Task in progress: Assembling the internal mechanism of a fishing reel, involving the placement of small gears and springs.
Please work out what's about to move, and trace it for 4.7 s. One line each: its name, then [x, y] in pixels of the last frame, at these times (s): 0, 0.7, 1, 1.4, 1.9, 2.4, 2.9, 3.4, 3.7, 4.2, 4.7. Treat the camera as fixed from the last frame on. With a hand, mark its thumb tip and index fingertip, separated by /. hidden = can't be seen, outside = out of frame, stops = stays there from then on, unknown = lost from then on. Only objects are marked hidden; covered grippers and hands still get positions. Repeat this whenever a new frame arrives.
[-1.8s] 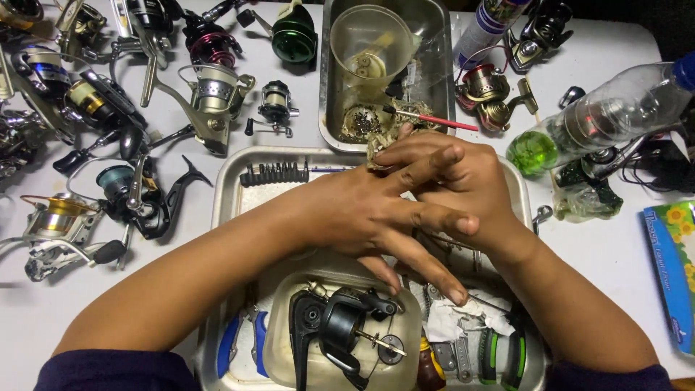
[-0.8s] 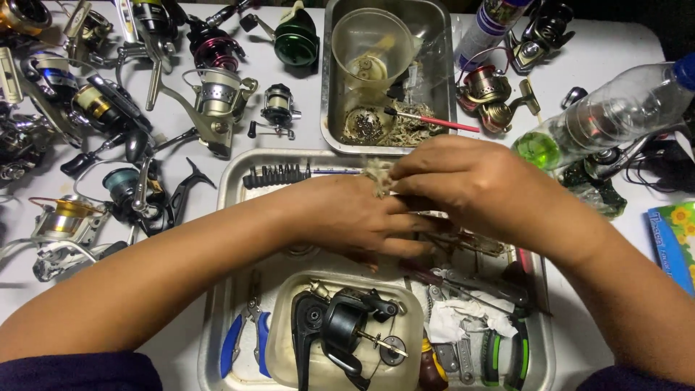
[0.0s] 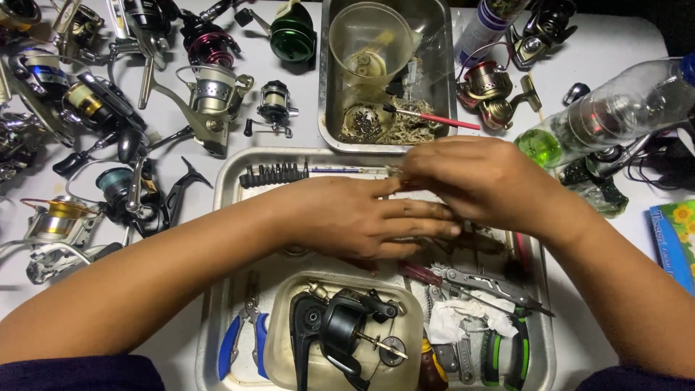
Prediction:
dirty frayed rag wad: [395, 174] [392, 118] [413, 105] [373, 129] [387, 143] [371, 185] [411, 144] [397, 135] [404, 145] [390, 140] [415, 149]
left hand: [376, 243]/[418, 246] [285, 80]/[331, 20] [301, 90]/[367, 39] [292, 84]/[348, 36] [284, 87]/[392, 63] [365, 101]/[429, 101] [421, 157]/[423, 114] [391, 122]/[402, 122] [411, 148]/[424, 125] [399, 144]/[406, 137] [426, 145]/[441, 138]
right hand: [416, 191]/[405, 175] [400, 144]/[400, 128] [424, 122]/[424, 119] [385, 150]/[380, 143] [384, 170]/[377, 165] [369, 168]/[364, 160] [431, 130]/[431, 119] [430, 137]/[420, 140] [420, 141]/[417, 141] [430, 159]/[417, 144] [414, 174]/[408, 162]

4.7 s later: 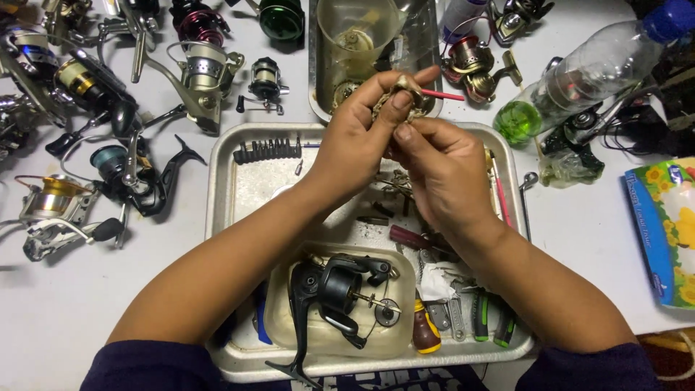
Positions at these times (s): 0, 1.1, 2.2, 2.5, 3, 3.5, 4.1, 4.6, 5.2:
dirty frayed rag wad: [400, 100] [393, 112] [368, 160] [368, 160] [364, 165] [391, 182] [400, 177] stops
small round metal reel part: hidden hidden hidden [378, 112] hidden hidden hidden [379, 129] hidden
left hand: [410, 98]/[424, 93] [398, 123]/[402, 120] [395, 118]/[401, 109] [370, 118]/[377, 102] [365, 120]/[370, 110] [364, 130]/[377, 120] [364, 158]/[374, 150] [379, 149]/[389, 120] [364, 109]/[368, 111]
right hand: [401, 132]/[395, 121] [409, 128]/[413, 118] [405, 121]/[406, 118] [416, 119]/[418, 119] [391, 178]/[367, 158] [407, 176]/[404, 166] [401, 137]/[400, 137] [390, 127]/[381, 138] [420, 160]/[403, 142]

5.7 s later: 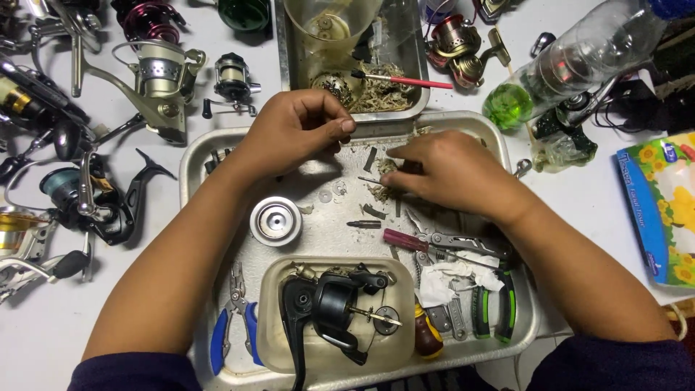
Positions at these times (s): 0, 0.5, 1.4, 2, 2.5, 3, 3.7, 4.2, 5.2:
dirty frayed rag wad: [384, 182] [413, 148] [397, 174] [397, 174] [397, 174] [397, 174] [397, 174] [382, 185] [432, 144]
small round metal reel part: hidden [355, 128] hidden hidden hidden hidden hidden hidden [338, 91]
left hand: [352, 124]/[349, 124] [350, 136]/[366, 119] [343, 115]/[348, 86] [307, 66]/[310, 76] [334, 90]/[337, 79] [334, 94]/[338, 77] [336, 102]/[342, 87] [330, 96]/[340, 79] [330, 101]/[338, 74]
right hand: [387, 179]/[387, 164] [427, 150]/[413, 140] [409, 88]/[401, 67] [399, 61]/[392, 54] [472, 106]/[438, 108] [433, 138]/[433, 126] [436, 135]/[417, 136] [399, 195]/[388, 185] [425, 121]/[419, 90]

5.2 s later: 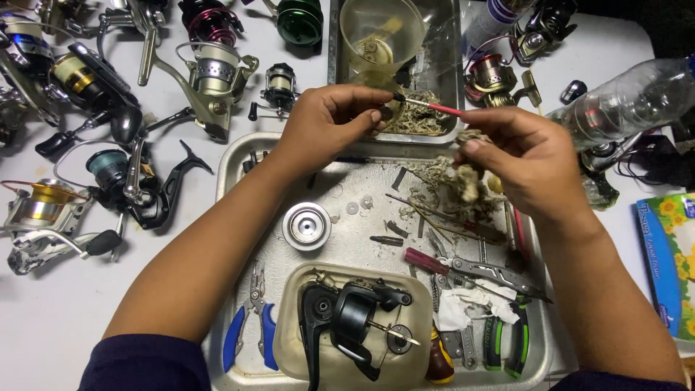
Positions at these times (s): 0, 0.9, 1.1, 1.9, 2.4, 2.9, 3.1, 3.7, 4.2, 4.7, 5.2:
dirty frayed rag wad: [469, 172] [400, 130] [399, 120] [407, 108] [411, 116] [419, 111] [403, 121] [407, 126] [409, 116] stops
small round metal reel part: [387, 112] hidden hidden [410, 95] [414, 104] [410, 106] [408, 106] hidden hidden hidden hidden
left hand: [378, 120]/[389, 96] [395, 123]/[398, 108] [398, 123]/[398, 95] [407, 99]/[419, 72] [409, 102]/[419, 87] [410, 128]/[418, 108] [402, 114]/[408, 95] [401, 111]/[409, 114] [406, 108]/[409, 111] stops
right hand: [468, 150]/[464, 121] [400, 122]/[402, 113] [400, 115]/[395, 108] [413, 104]/[410, 89] [423, 104]/[420, 100] [425, 102]/[432, 82] [411, 113]/[414, 96] [414, 110]/[412, 117] [407, 120]/[408, 135] [412, 118]/[410, 137] [414, 118]/[414, 137]

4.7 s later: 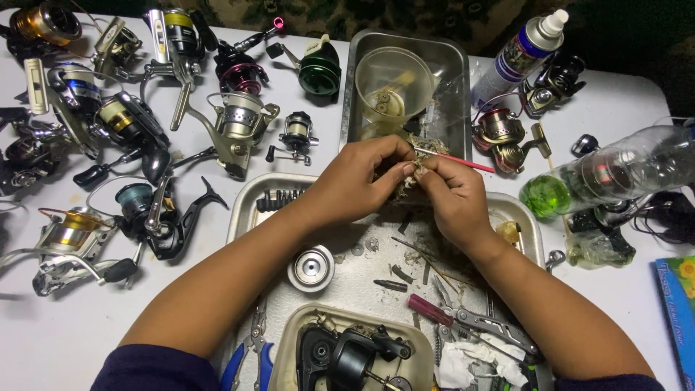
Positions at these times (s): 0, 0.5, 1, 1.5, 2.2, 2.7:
dirty frayed rag wad: [415, 176] [414, 172] [412, 176] [415, 175] [438, 230] [438, 230]
left hand: [410, 163]/[413, 162] [410, 161]/[413, 161] [409, 161]/[412, 165] [410, 167]/[414, 168] [426, 231]/[433, 229] [419, 175]/[426, 160]
right hand: [417, 170]/[415, 187] [419, 170]/[419, 187] [414, 174]/[416, 190] [418, 171]/[419, 190] [456, 160]/[458, 180] [423, 168]/[422, 190]

